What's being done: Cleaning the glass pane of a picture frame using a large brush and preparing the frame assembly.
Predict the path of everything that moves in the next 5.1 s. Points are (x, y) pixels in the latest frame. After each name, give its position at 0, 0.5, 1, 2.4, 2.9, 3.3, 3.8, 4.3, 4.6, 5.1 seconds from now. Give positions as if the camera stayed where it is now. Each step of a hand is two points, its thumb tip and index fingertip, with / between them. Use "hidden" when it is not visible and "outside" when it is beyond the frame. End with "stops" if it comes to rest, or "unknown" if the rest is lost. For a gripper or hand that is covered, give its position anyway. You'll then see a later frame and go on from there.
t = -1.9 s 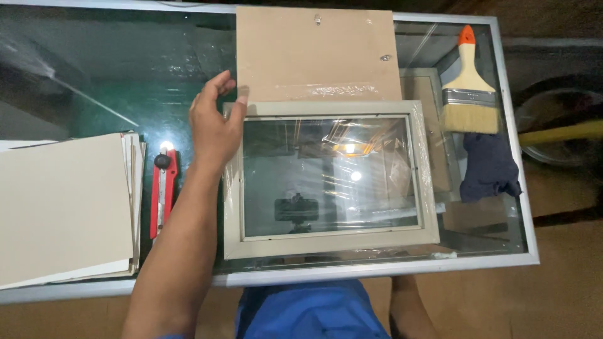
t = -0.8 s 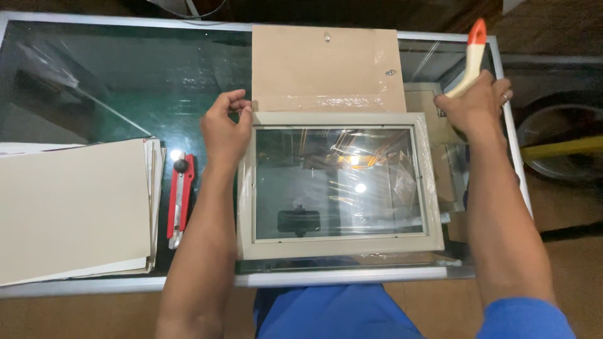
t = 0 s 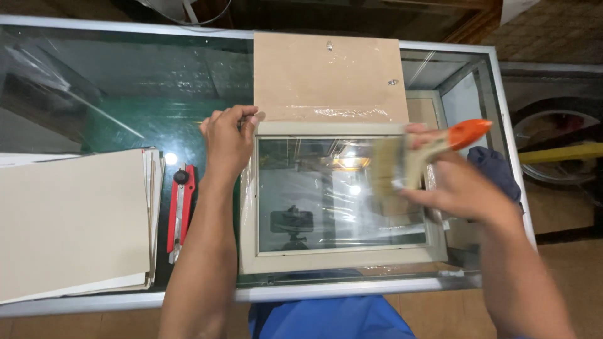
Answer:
wide paintbrush with orange-tipped handle: (422, 158) (294, 220) (441, 240) (311, 241) (292, 243) (386, 123) (335, 174) (349, 152) (340, 254) (370, 229)
left hand: (257, 119)/(256, 112) (255, 119)/(254, 111) (256, 119)/(256, 112) (258, 120)/(259, 113) (243, 119)/(249, 103) (251, 116)/(249, 104) (264, 122)/(252, 105) (259, 123)/(249, 106) stops
right hand: (406, 196)/(406, 144) (287, 256)/(283, 212) (427, 262)/(415, 250) (324, 257)/(325, 244) (301, 250)/(285, 236) (366, 132)/(369, 107) (340, 179)/(327, 170) (350, 154)/(339, 137) (355, 267)/(332, 254) (371, 242)/(352, 237)

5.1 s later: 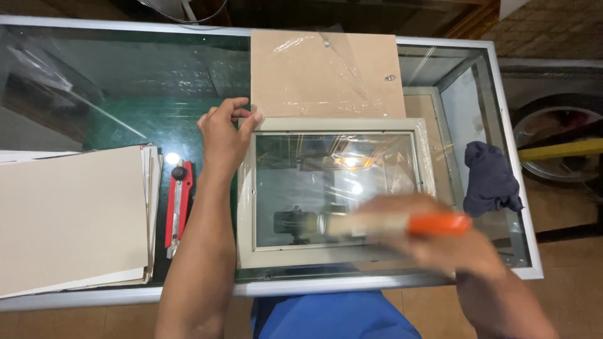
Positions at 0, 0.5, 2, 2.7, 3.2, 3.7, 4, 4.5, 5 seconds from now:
wide paintbrush with orange-tipped handle: (367, 225) (383, 238) (346, 205) (312, 148) (349, 146) (447, 116) (307, 151) (415, 116) (448, 129)
left hand: (258, 120)/(247, 104) (257, 121)/(247, 105) (259, 118)/(249, 107) (247, 112)/(245, 106) (249, 113)/(246, 106) (248, 111)/(245, 104) (248, 112)/(243, 103) stops
right hand: (369, 239)/(350, 234) (382, 253)/(358, 239) (354, 219)/(348, 199) (320, 156)/(309, 140) (342, 151)/(342, 139) (453, 109)/(458, 111) (311, 160)/(304, 142) (410, 115)/(413, 111) (444, 129)/(449, 124)

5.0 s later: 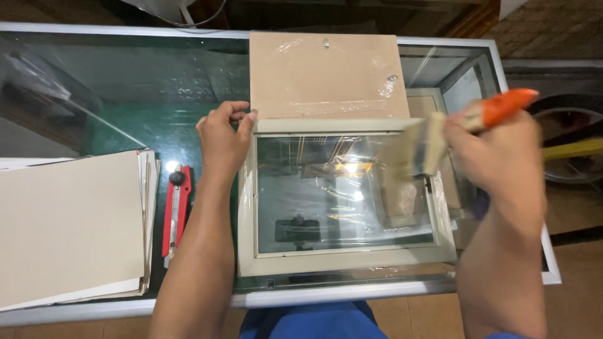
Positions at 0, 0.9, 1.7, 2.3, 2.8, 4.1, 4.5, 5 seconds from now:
wide paintbrush with orange-tipped handle: (450, 132) (372, 174) (335, 222) (342, 233) (436, 164) (396, 161) (331, 170) (380, 259)
right hand: (446, 132)/(452, 126) (389, 183)/(392, 163) (346, 228)/(341, 215) (357, 235)/(348, 223) (462, 169)/(463, 159) (389, 174)/(384, 172) (349, 220)/(343, 190) (436, 272)/(413, 267)

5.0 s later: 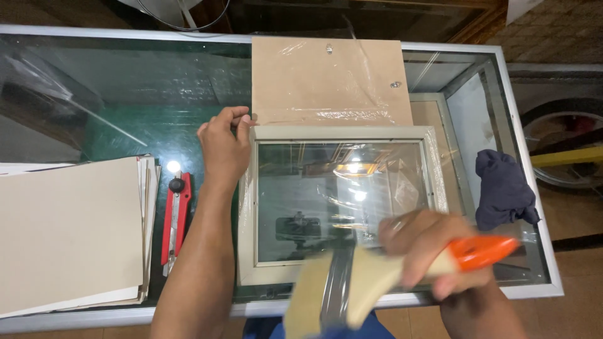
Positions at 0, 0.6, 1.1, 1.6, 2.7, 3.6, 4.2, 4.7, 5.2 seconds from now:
wide paintbrush with orange-tipped handle: (382, 276) (465, 135) (350, 232) (348, 281) (339, 226) (434, 177) (341, 223) (382, 198) (492, 145)
right hand: (439, 293)/(415, 286) (490, 148)/(489, 137) (381, 235)/(370, 231) (382, 298)/(369, 295) (355, 232)/(346, 218) (465, 168)/(462, 163) (360, 222)/(353, 213) (415, 208)/(419, 186) (522, 143)/(519, 146)

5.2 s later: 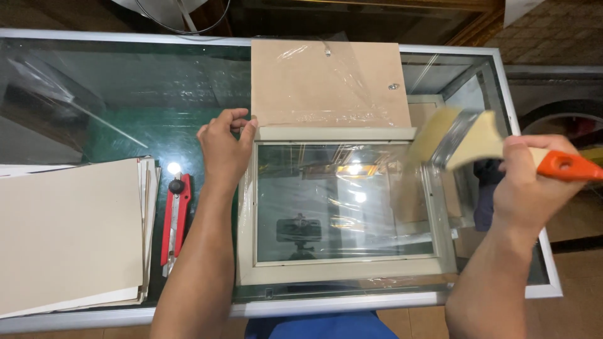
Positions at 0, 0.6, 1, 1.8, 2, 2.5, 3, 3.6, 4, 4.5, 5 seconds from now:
wide paintbrush with orange-tipped handle: (490, 146) (459, 161) (334, 243) (362, 211) (479, 155) (396, 188) (334, 249) (357, 239) (491, 136) (348, 267) (339, 299)
right hand: (519, 144)/(516, 147) (494, 158)/(484, 151) (358, 233)/(353, 229) (381, 201)/(376, 202) (509, 148)/(503, 152) (419, 179)/(414, 174) (346, 244)/(342, 233) (387, 233)/(381, 225) (511, 140)/(512, 145) (385, 285)/(379, 277) (376, 329)/(365, 314)

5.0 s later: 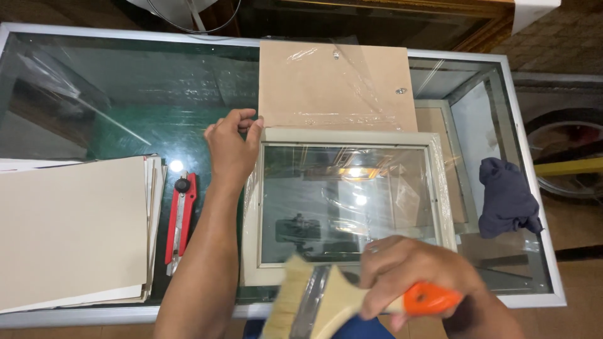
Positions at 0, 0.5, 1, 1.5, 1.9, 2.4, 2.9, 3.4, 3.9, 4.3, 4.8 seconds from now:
wide paintbrush with orange-tipped handle: (344, 301) (358, 273) (352, 233) (363, 184) (379, 197) (411, 243) (413, 276) (385, 172) (415, 193) (416, 278) (432, 207)
right hand: (380, 332)/(370, 318) (384, 314)/(374, 306) (364, 289)/(357, 255) (362, 228)/(363, 203) (412, 234)/(405, 209) (463, 252)/(440, 239) (451, 292)/(429, 278) (370, 192)/(376, 173) (434, 223)/(434, 201) (445, 292)/(428, 282) (437, 237)/(435, 216)

